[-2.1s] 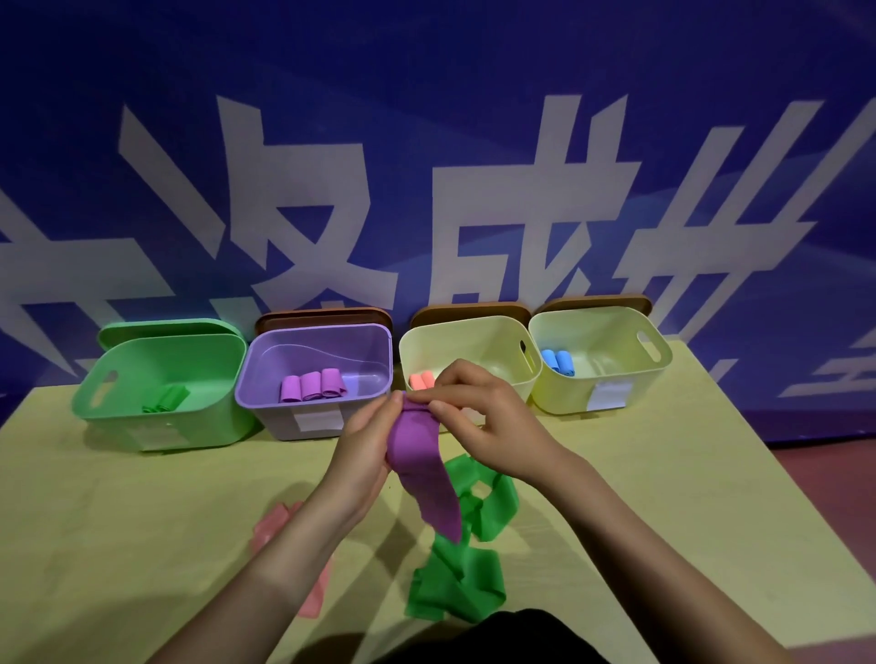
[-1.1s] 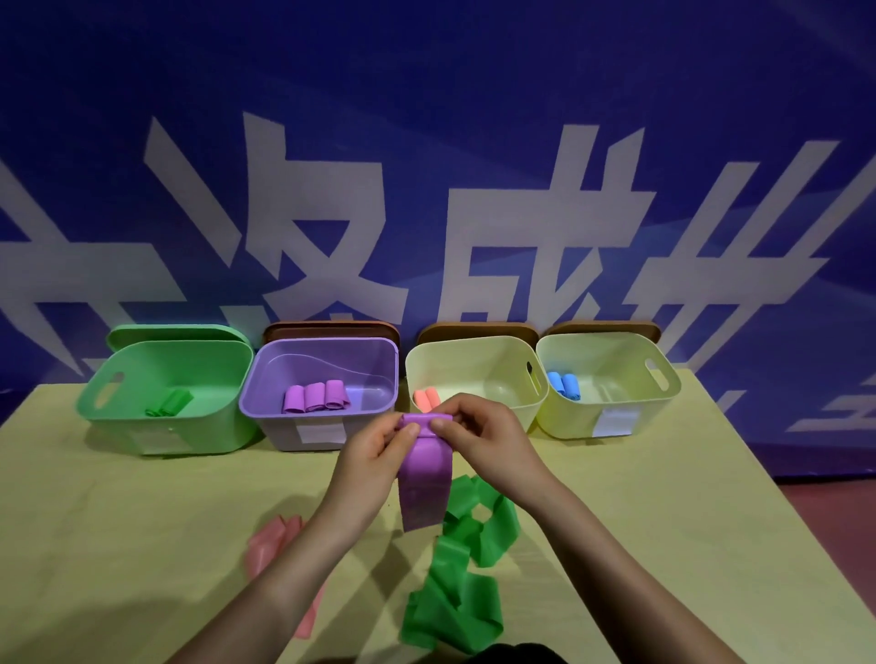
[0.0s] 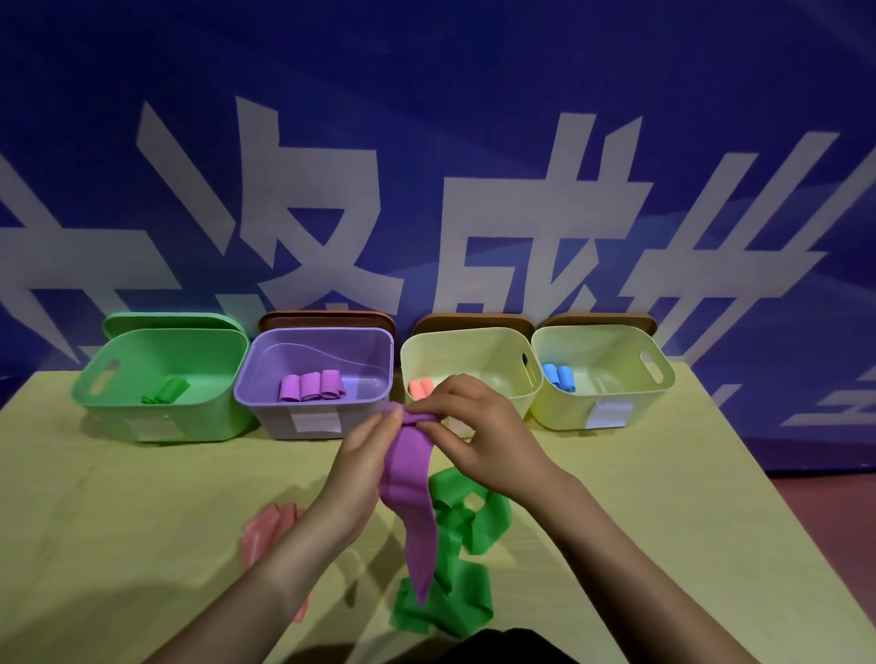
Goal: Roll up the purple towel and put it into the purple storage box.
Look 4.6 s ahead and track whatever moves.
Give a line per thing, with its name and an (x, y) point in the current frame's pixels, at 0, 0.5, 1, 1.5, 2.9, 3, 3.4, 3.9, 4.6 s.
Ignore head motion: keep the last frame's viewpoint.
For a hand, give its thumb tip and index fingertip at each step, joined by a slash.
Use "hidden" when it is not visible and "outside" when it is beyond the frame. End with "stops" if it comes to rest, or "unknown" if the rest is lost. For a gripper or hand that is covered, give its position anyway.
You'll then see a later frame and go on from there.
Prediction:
purple towel: (411, 486) (414, 463) (407, 463) (422, 460) (416, 452) (419, 446) (428, 448) (422, 438) (428, 452)
left hand: (399, 407)/(424, 405) (414, 410)/(423, 420) (406, 403)/(428, 405) (406, 392)/(427, 396) (421, 410)/(426, 417) (418, 408)/(428, 416) (424, 394)/(441, 396) (417, 398)/(429, 400) (436, 438)/(451, 429)
right hand: (419, 415)/(407, 399) (419, 419)/(422, 414) (420, 414)/(418, 406) (432, 406)/(422, 390) (435, 415)/(428, 410) (433, 413)/(428, 403) (440, 409)/(428, 389) (434, 407)/(429, 379) (453, 390)/(445, 378)

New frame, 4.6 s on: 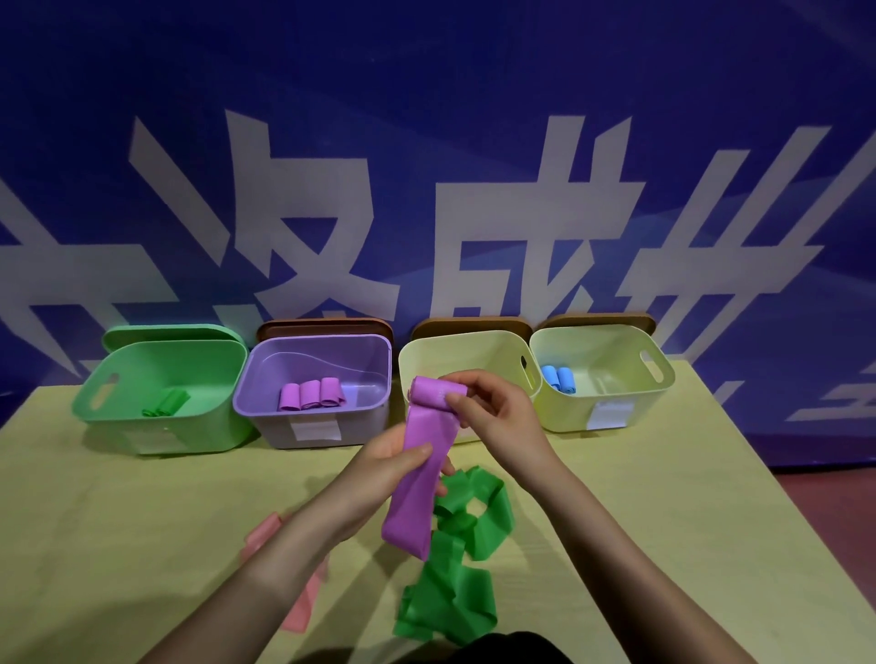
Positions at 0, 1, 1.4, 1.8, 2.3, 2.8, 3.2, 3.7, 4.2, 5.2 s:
left hand: (433, 445)/(447, 435) (409, 409)/(437, 429) (418, 413)/(441, 431) (434, 402)/(449, 432) (442, 405)/(453, 419) (424, 416)/(444, 421) (418, 422)/(440, 425) (416, 412)/(431, 418) (425, 411)/(438, 415) (411, 418)/(424, 423)
right hand: (448, 396)/(439, 384) (442, 399)/(439, 442) (428, 421)/(428, 431) (443, 416)/(448, 430) (443, 418)/(456, 433) (433, 426)/(433, 435) (426, 432)/(424, 438) (437, 420)/(430, 391) (453, 428)/(436, 401) (421, 426)/(415, 408)

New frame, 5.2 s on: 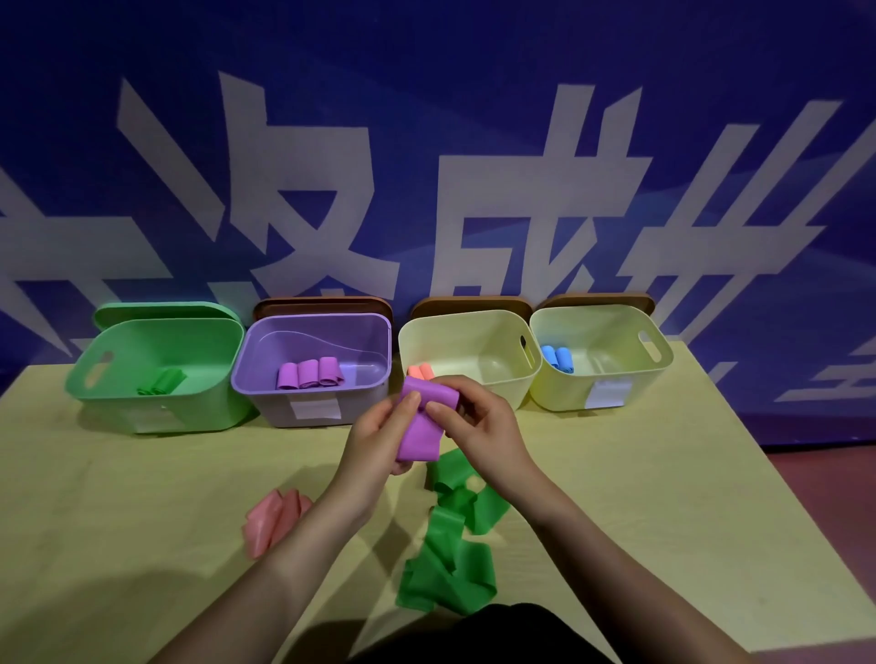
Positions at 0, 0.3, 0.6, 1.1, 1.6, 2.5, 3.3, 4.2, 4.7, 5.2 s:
purple towel: (424, 420) (427, 420) (420, 419) (422, 425) (413, 419) (370, 440) (384, 411) (307, 344) (350, 348) (358, 367)
left hand: (416, 394)/(429, 399) (412, 383)/(433, 401) (407, 397)/(436, 408) (414, 418)/(433, 415) (399, 409)/(428, 431) (357, 451)/(371, 441) (375, 422)/(387, 420) (286, 345)/(301, 349) (251, 342)/(254, 331) (246, 344)/(252, 327)
right hand: (427, 402)/(421, 384) (429, 404)/(419, 372) (441, 405)/(419, 374) (431, 407)/(420, 406) (426, 422)/(413, 396) (373, 434)/(367, 427) (391, 392)/(380, 402) (302, 342)/(298, 332) (349, 342)/(345, 346) (358, 360)/(361, 366)

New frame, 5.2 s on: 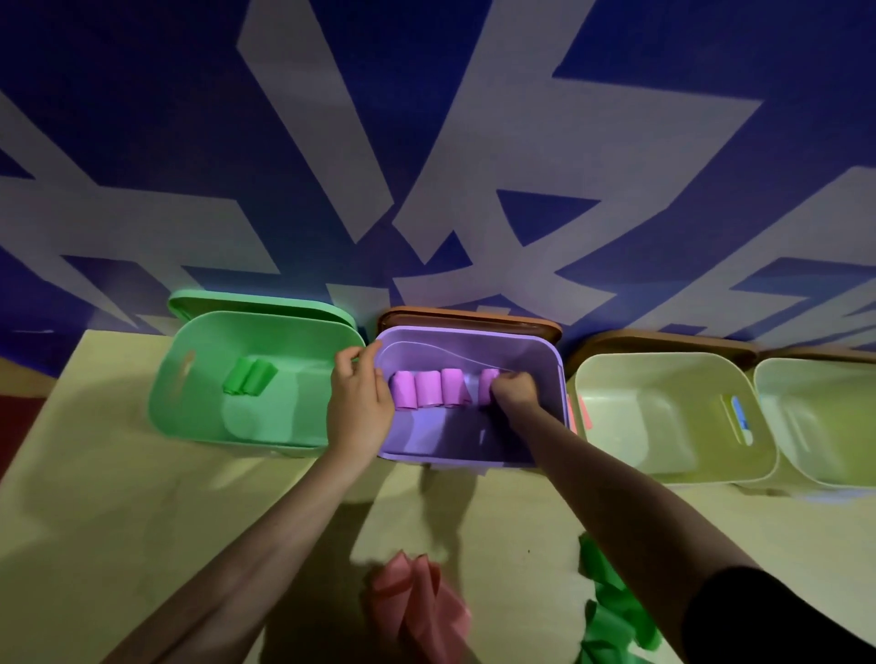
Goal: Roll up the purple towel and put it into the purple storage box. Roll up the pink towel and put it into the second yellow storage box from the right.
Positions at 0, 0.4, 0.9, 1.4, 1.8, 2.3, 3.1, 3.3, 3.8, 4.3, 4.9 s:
pink towel: (419, 608) (419, 608) (419, 608) (419, 608) (419, 608) (424, 612) (587, 662) (681, 640) outside outside outside
left hand: (373, 371)/(377, 342) (372, 368)/(379, 341) (374, 368)/(379, 342) (379, 372)/(382, 349) (451, 489)/(464, 469) (383, 660)/(390, 648) (577, 622)/(598, 622) (653, 638)/outside outside outside outside/(827, 661)
right hand: (498, 387)/(495, 388) (482, 390)/(481, 389) (485, 386)/(483, 387) (500, 373)/(491, 382) (537, 438)/(528, 440) outside/(462, 660) outside (711, 646)/outside outside outside outside

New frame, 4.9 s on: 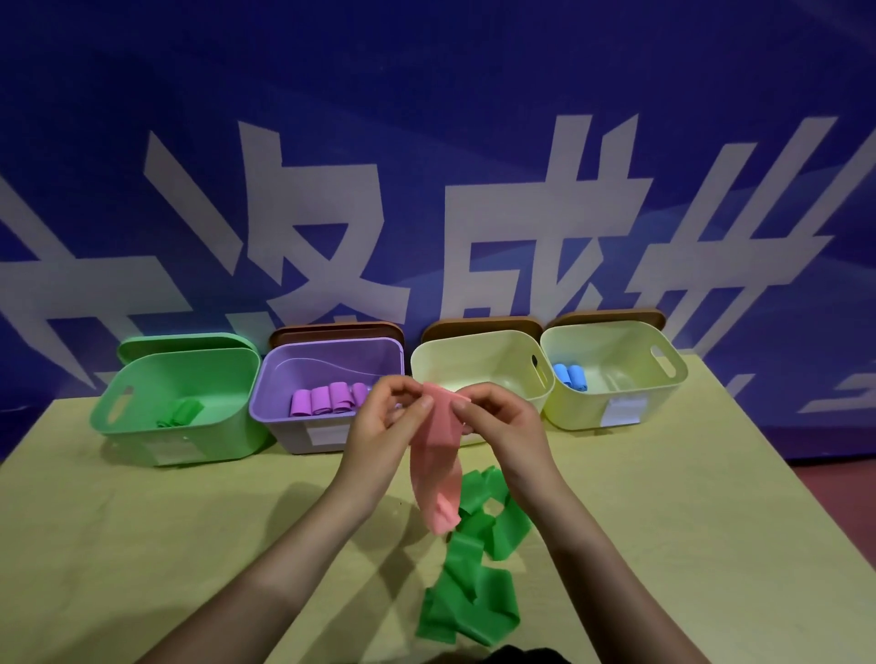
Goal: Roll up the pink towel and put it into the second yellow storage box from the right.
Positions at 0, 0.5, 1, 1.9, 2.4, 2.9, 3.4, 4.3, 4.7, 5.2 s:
pink towel: (437, 457) (438, 444) (443, 413) (408, 409) (381, 397) (373, 397) (392, 394) (422, 441) (433, 451) (425, 458)
left hand: (426, 396)/(429, 388) (436, 383)/(450, 392) (402, 352)/(421, 350) (352, 319)/(376, 326) (275, 347)/(285, 336) (265, 345)/(278, 340) (278, 355)/(293, 342) (394, 364)/(422, 354) (416, 389)/(432, 387) (404, 395)/(426, 392)
right hand: (452, 404)/(450, 404) (446, 377)/(436, 376) (457, 415)/(461, 447) (433, 472)/(423, 473) (495, 413)/(476, 410) (507, 425)/(479, 410) (504, 436)/(495, 430) (416, 387)/(416, 390) (435, 385)/(437, 387) (444, 397)/(429, 387)

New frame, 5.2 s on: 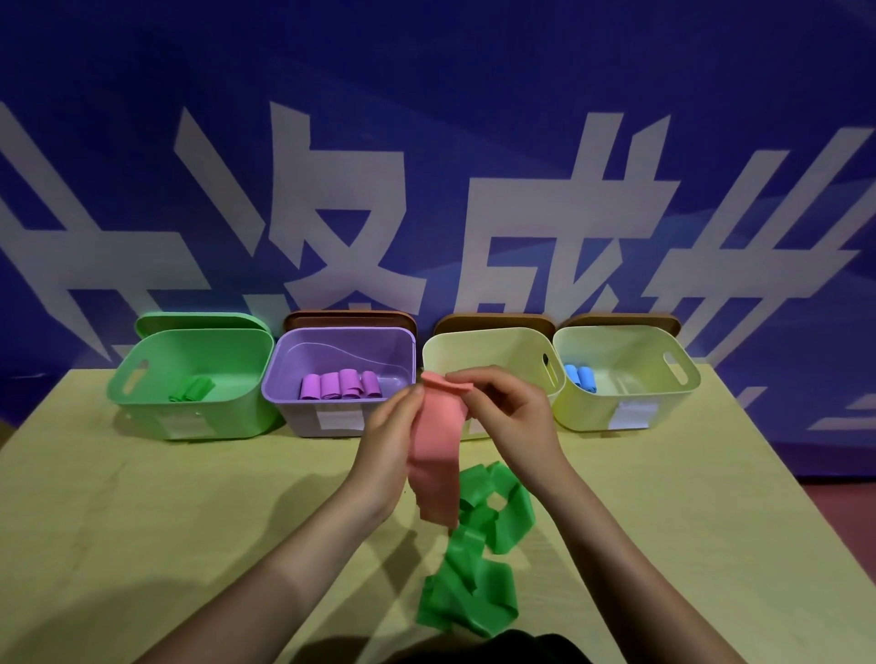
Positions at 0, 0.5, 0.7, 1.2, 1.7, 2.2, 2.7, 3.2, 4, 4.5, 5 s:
pink towel: (437, 446) (440, 455) (449, 442) (451, 477) (451, 458) (450, 462) (435, 479) (450, 477) (468, 506) (433, 525) (431, 484)
left hand: (421, 382)/(443, 381) (436, 388)/(456, 394) (442, 391)/(460, 394) (439, 409)/(460, 403) (442, 401)/(462, 400) (446, 407)/(457, 420) (434, 399)/(454, 409) (436, 432)/(456, 434) (477, 450)/(483, 457) (444, 438)/(467, 442) (429, 412)/(449, 411)
right hand: (461, 386)/(447, 375) (455, 393)/(446, 379) (455, 397)/(456, 399) (461, 406)/(452, 395) (471, 407)/(453, 394) (455, 414)/(455, 414) (448, 415)/(443, 411) (461, 432)/(444, 422) (480, 461)/(471, 445) (461, 451)/(450, 442) (453, 424)/(430, 412)

